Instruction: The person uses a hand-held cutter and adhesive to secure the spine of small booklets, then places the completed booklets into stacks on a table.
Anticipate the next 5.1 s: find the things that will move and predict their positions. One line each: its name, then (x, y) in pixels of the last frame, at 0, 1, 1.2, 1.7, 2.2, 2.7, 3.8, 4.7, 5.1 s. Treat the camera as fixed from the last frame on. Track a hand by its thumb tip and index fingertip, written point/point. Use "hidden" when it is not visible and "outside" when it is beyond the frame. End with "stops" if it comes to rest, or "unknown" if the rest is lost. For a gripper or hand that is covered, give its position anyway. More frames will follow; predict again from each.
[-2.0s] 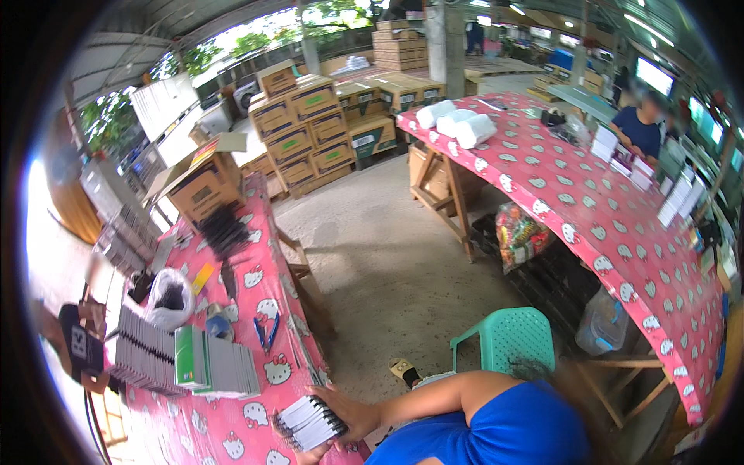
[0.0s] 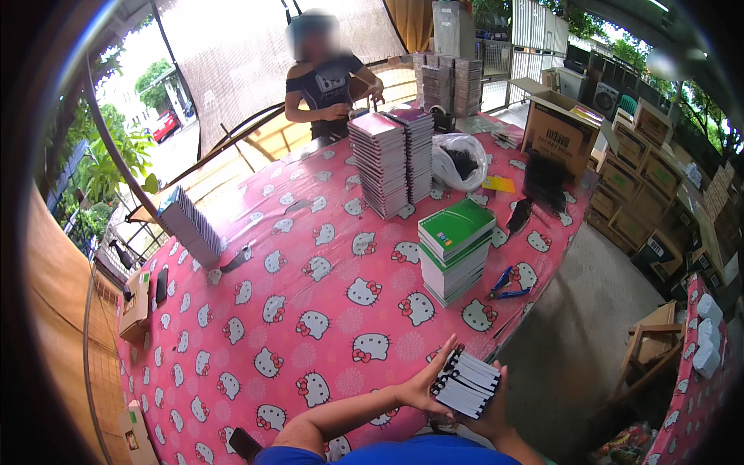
bundle of green spiral notebooks: (466, 384) (470, 379) (470, 381) (465, 385) (466, 384) (465, 388) (399, 379) (503, 263) (503, 263)
black spiral coil: hidden hidden hidden hidden hidden hidden hidden (505, 195) (481, 225)
left hand: (452, 415)/(452, 339) (461, 401)/(454, 337) (456, 371)/(453, 345) (449, 367)/(446, 345) (442, 364)/(437, 353) (451, 412)/(455, 342) (363, 363)/(377, 366) (412, 237)/(394, 225) (447, 219)/(434, 218)
right hand: (491, 385)/(462, 368) (443, 409)/(495, 365) (445, 411)/(491, 367) (448, 407)/(482, 365) (444, 407)/(485, 369) (447, 412)/(485, 370) (438, 354)/(438, 326) (507, 196)/(506, 195) (473, 230)/(468, 232)

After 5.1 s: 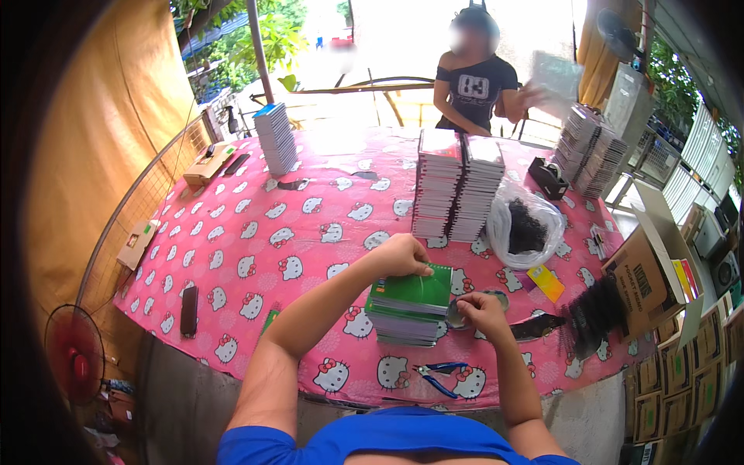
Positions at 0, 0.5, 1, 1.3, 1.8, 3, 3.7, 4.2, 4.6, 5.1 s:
green notebook: (413, 286) (412, 280) (429, 278) (430, 275) (430, 272) (426, 276) (430, 269) (430, 270) (421, 266) (415, 258)
blue slipper: (493, 302) (493, 302) (493, 302) (493, 302) (493, 302) (493, 302) (500, 228) (489, 224) (459, 222) (483, 307)
black spiral coil: (474, 306) (492, 300) (482, 271) (480, 268) (468, 265) (487, 281) (492, 276) (465, 256) (431, 253) (424, 253)
left hand: (430, 274)/(425, 265) (425, 263)/(427, 250) (438, 266)/(433, 257) (446, 261)/(434, 255) (446, 265)/(437, 254) (438, 272)/(430, 252) (435, 266)/(424, 250) (429, 258)/(419, 223) (396, 257)/(389, 233) (421, 268)/(415, 258)
right hand: (461, 303)/(459, 302) (478, 296)/(476, 292) (472, 271)/(474, 259) (468, 267)/(468, 258) (466, 261)/(469, 259) (502, 259)/(505, 249) (500, 250)/(499, 224) (480, 242)/(476, 215) (459, 238)/(453, 211) (484, 329)/(493, 304)

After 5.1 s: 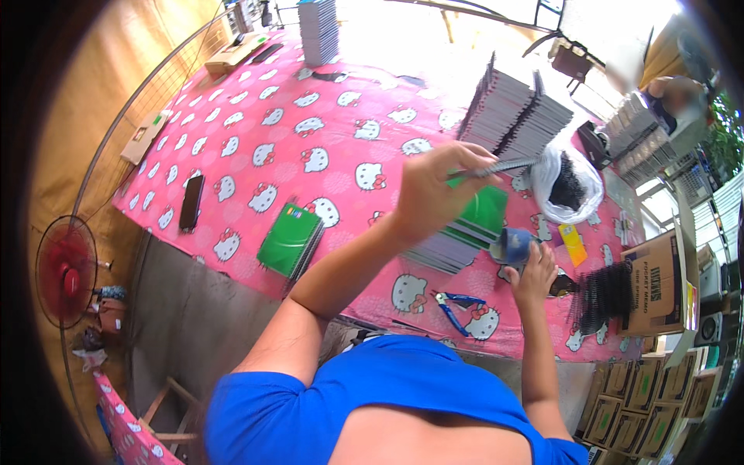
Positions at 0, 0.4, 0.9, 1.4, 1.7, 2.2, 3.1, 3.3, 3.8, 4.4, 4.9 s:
green notebook: (491, 170) (475, 202) (474, 209) (279, 233) (293, 240) stops
green notebook: (479, 209) (479, 209) (479, 209) (479, 209) (479, 209) (470, 197) (498, 211) (499, 211) (495, 210) (500, 207) (504, 204)
blue-handled cutting pliers: (457, 307) (485, 296) (458, 270) (453, 305) stops
black spiral coil: (498, 167) (486, 213) (485, 214) (264, 222) hidden hidden hidden hidden hidden hidden hidden
black spiral coil: hidden hidden hidden hidden (566, 299) (591, 304) (547, 225) (539, 221) (533, 219) (524, 216) (540, 221)
left hand: (488, 184)/(488, 170) (472, 232)/(468, 221) (453, 230)/(449, 227) (258, 242)/(255, 240) (264, 238)/(256, 229) (485, 180)/(480, 172) (498, 200)/(490, 189) (498, 203)/(491, 191) (493, 204)/(493, 189) (488, 205)/(486, 192) (496, 201)/(493, 182)
right hand: (508, 270)/(525, 246) (473, 307)/(489, 284) (476, 279)/(458, 270) (542, 282)/(552, 280) (564, 297)/(574, 296) (582, 301)/(586, 296) (531, 216)/(534, 200) (525, 217)/(521, 200) (518, 209)/(528, 205) (510, 205)/(516, 205) (516, 260)/(529, 241)

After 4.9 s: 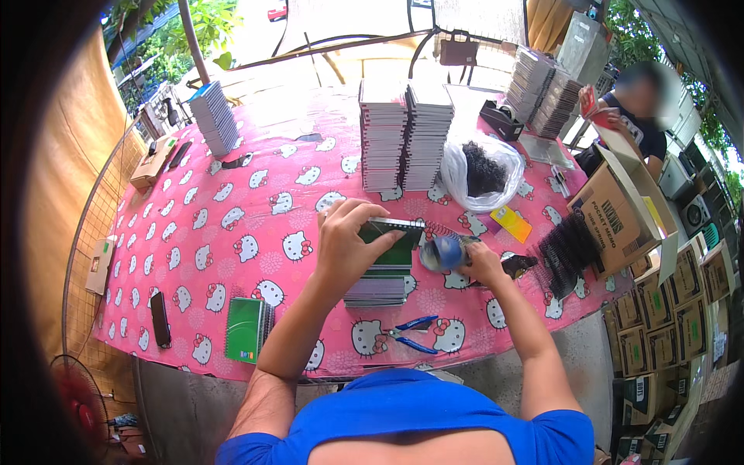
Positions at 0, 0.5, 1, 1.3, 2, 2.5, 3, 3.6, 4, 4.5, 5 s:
green notebook: (388, 237) (386, 234) (377, 233) (379, 225) (373, 245) (353, 257) (237, 330) stops
green notebook: hidden hidden (371, 254) (371, 254) (371, 254) (371, 254) (371, 254) (375, 241) (382, 238) stops
blue slipper: (448, 252) (482, 188) (393, 185) (431, 187) (447, 260) stops
blue-handled cutting pliers: (410, 332) (410, 332) (410, 332) (410, 332) (418, 306) (391, 315) (407, 341) stops
black spiral coil: (443, 230) (431, 229) (382, 217) (383, 208) (391, 248) (368, 259) hidden hidden hidden hidden hidden
black spiral coil: hidden hidden hidden hidden hidden hidden (533, 264) (537, 245) (467, 237) (443, 231) (436, 224)
left hand: (393, 232)/(382, 216) (395, 231)/(384, 201) (347, 225)/(336, 202) (342, 227)/(335, 207) (385, 272)/(373, 270) (348, 278)/(337, 273) (248, 301)/(249, 284) (383, 220)/(377, 211) (379, 227)/(378, 219) (396, 228)/(381, 222) (393, 230)/(382, 222)
right hand: (460, 265)/(465, 241) (457, 203)/(450, 184) (419, 198)/(403, 174) (448, 206)/(448, 188) (416, 326)/(424, 294) (406, 321)/(399, 312) (520, 265)/(530, 258) (530, 247)/(533, 239) (449, 238)/(448, 223) (423, 233)/(416, 223) (416, 229)/(418, 216)

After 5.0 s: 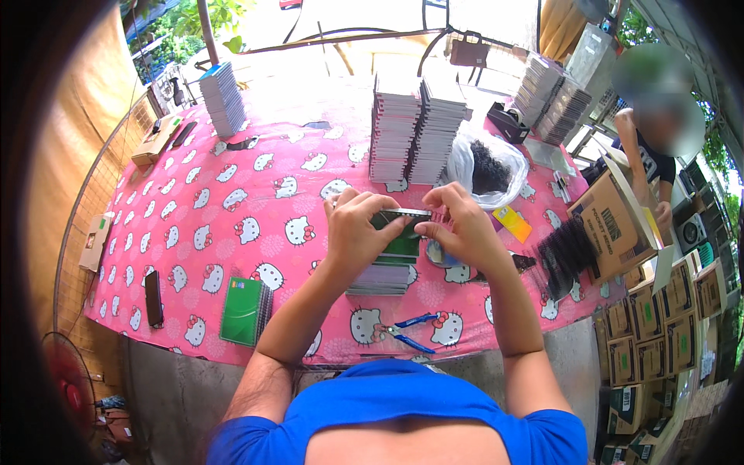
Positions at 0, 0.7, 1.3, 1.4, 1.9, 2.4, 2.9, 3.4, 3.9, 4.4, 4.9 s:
green notebook: (396, 229) (389, 233) (395, 228) (393, 226) (388, 220) (397, 211) (400, 216) (371, 234) (372, 242) (246, 292) (240, 308)
blue slipper: (443, 252) (443, 252) (484, 181) (459, 196) (441, 172) (405, 176) (450, 237) (450, 259) stops
blue-handled cutting pliers: (407, 331) (407, 331) (407, 331) (407, 331) (407, 331) (407, 331) (407, 331) (405, 330) (411, 294) (408, 323) (418, 323)
black spiral coil: (446, 216) (443, 226) (454, 238) (455, 231) (423, 216) (406, 204) (405, 200) (393, 240) (395, 245) (226, 281) hidden
left hand: (404, 219)/(394, 210) (400, 230)/(391, 219) (403, 226)/(388, 211) (406, 225)/(391, 209) (381, 212)/(366, 183) (365, 204)/(357, 181) (371, 204)/(368, 188) (393, 266)/(384, 253) (393, 275)/(383, 265) (216, 288)/(219, 295) (214, 317)/(214, 321)
right hand: (427, 220)/(430, 207) (451, 204)/(445, 203) (471, 212)/(474, 194) (468, 212)/(460, 191) (449, 196)/(436, 169) (430, 190)/(418, 164) (468, 245)/(471, 227) (406, 337)/(410, 318) (407, 300)/(412, 281) (411, 323)/(418, 307) (526, 271)/(532, 267)

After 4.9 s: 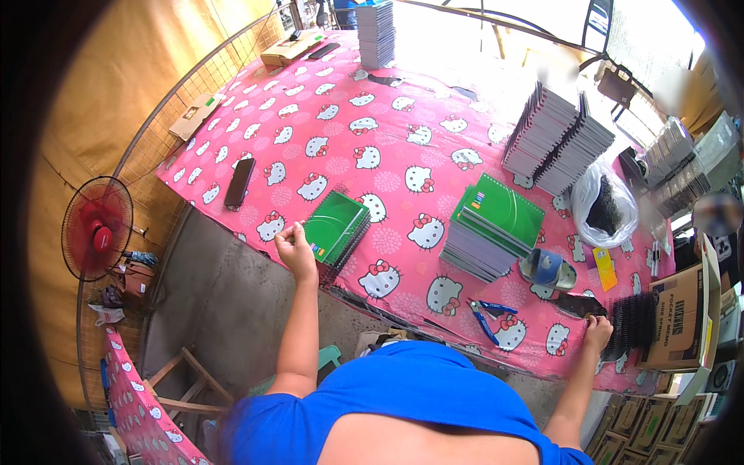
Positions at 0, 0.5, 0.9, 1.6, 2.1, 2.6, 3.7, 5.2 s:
green notebook: (506, 210) (506, 210) (493, 211) (523, 223) (524, 223) (524, 222) (523, 216) (517, 206)
blue slipper: (548, 270) (548, 270) (548, 270) (548, 270) (548, 270) (548, 270) (538, 268) (550, 201)
black spiral coil: (594, 319) (599, 277) (567, 251) (573, 236) (566, 236) (562, 234) (582, 253) (523, 193)
left hand: (296, 221)/(294, 226) (433, 171)/(432, 153) (509, 200)/(506, 195) (530, 214)/(529, 203) (528, 213)/(529, 198) (531, 220)/(526, 204) (524, 214)/(524, 198) (488, 188)/(490, 171)
right hand: (591, 317)/(597, 317) (589, 272)/(589, 265) (556, 234)/(560, 226) (553, 230)/(556, 212) (555, 234)/(559, 221) (549, 231)/(556, 223) (551, 277)/(564, 258) (557, 223)/(569, 208)

